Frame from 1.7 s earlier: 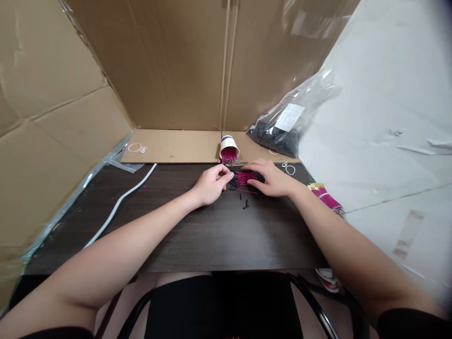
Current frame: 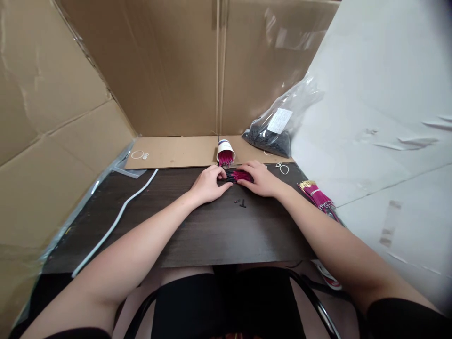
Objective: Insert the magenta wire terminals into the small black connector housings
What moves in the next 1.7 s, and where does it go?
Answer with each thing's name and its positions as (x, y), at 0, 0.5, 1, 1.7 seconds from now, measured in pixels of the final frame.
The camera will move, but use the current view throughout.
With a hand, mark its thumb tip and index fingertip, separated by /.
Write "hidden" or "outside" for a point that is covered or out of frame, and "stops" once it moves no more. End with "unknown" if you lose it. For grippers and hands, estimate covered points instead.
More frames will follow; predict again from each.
banded bundle of magenta wires with gold terminals: (317, 196) (317, 196) (310, 193) (300, 189)
right hand: (238, 180)/(236, 171) (237, 182)/(237, 167) (272, 174)/(289, 165) (306, 197)/(306, 193)

